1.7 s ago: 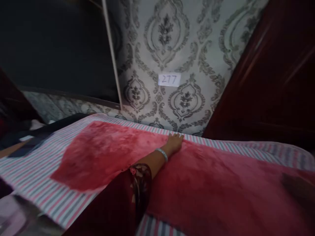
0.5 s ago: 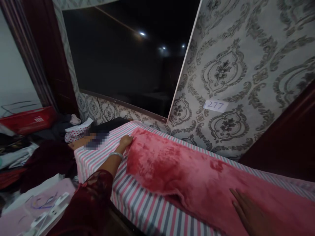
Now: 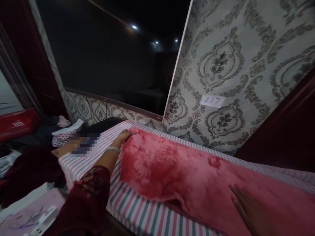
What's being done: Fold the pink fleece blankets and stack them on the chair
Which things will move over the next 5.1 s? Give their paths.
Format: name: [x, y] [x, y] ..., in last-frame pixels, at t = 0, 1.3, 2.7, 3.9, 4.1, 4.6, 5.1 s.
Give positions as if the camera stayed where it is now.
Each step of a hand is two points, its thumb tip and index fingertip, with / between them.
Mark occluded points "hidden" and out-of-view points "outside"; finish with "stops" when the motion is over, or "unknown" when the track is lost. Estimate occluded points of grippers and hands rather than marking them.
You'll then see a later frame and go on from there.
pink fleece blanket: [219, 184] [263, 225] [274, 229] outside outside outside outside
left hand: [136, 131]/[134, 132] [161, 163]/[164, 163] [139, 207]/[148, 204] [153, 232]/[160, 215] [152, 224]/[160, 213] [146, 190]/[148, 184] [119, 137]/[115, 129]
right hand: [235, 202]/[229, 189] [161, 188]/[175, 154] outside outside/[166, 233] outside/[165, 229] outside outside

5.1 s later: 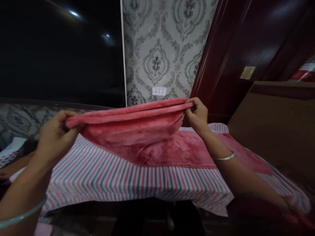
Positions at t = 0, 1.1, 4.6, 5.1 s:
pink fleece blanket: [175, 143] [170, 149] [170, 148] [169, 146]
left hand: [82, 124]/[77, 121] [93, 103]/[90, 106] unknown
right hand: [192, 105]/[190, 104] [164, 132]/[160, 129] [185, 143]/[183, 140] [203, 158]/[202, 152]

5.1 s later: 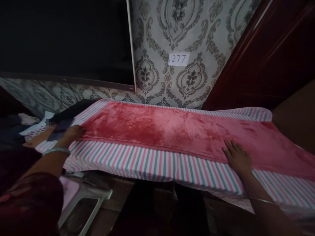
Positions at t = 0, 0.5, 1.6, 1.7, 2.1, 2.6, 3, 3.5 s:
pink fleece blanket: [182, 131] hidden [175, 130] [176, 129] [174, 129] [174, 130] [176, 130] [176, 132]
right hand: [223, 148]/[223, 140] [223, 147]/[223, 140] [220, 146]/[219, 140] [210, 147]/[208, 141] [182, 149]/[177, 143] [187, 150]/[179, 145] [187, 153]/[180, 148] [187, 154]/[182, 151]

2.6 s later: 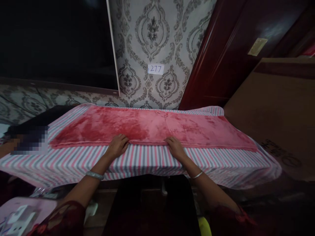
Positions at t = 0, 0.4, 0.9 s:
left hand: [128, 142]/[129, 142] [128, 144]/[128, 143] [108, 140]/[109, 137]

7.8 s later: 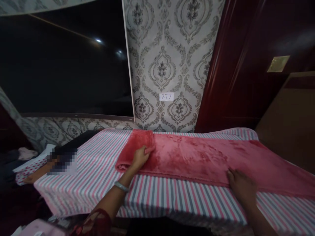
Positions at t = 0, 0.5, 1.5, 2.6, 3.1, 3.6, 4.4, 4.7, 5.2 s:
pink fleece blanket: [190, 155] [195, 158] [205, 162] [207, 162] [206, 157] [204, 157] [203, 158] [194, 157] [200, 158]
left hand: [148, 156]/[149, 156] [160, 161]/[162, 161] [158, 173]/[165, 163] [163, 173]/[169, 165] [148, 158]/[147, 147] [142, 161]/[142, 154] [132, 160]/[131, 156] [127, 162]/[127, 157] [114, 161]/[110, 154]

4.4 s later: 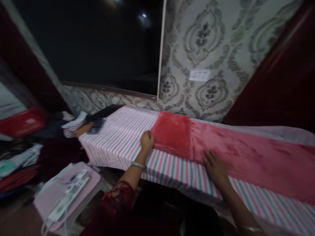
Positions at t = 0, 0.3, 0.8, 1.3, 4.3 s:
pink fleece blanket: [221, 147] [211, 145] [218, 147] stops
left hand: [151, 135]/[150, 131] [147, 136]/[147, 132] [134, 132]/[131, 126] [136, 133]/[132, 126] [119, 119]/[114, 117]
right hand: [203, 158]/[201, 150] [202, 161]/[199, 153] [210, 158]/[210, 152] [211, 159]/[211, 153] unknown

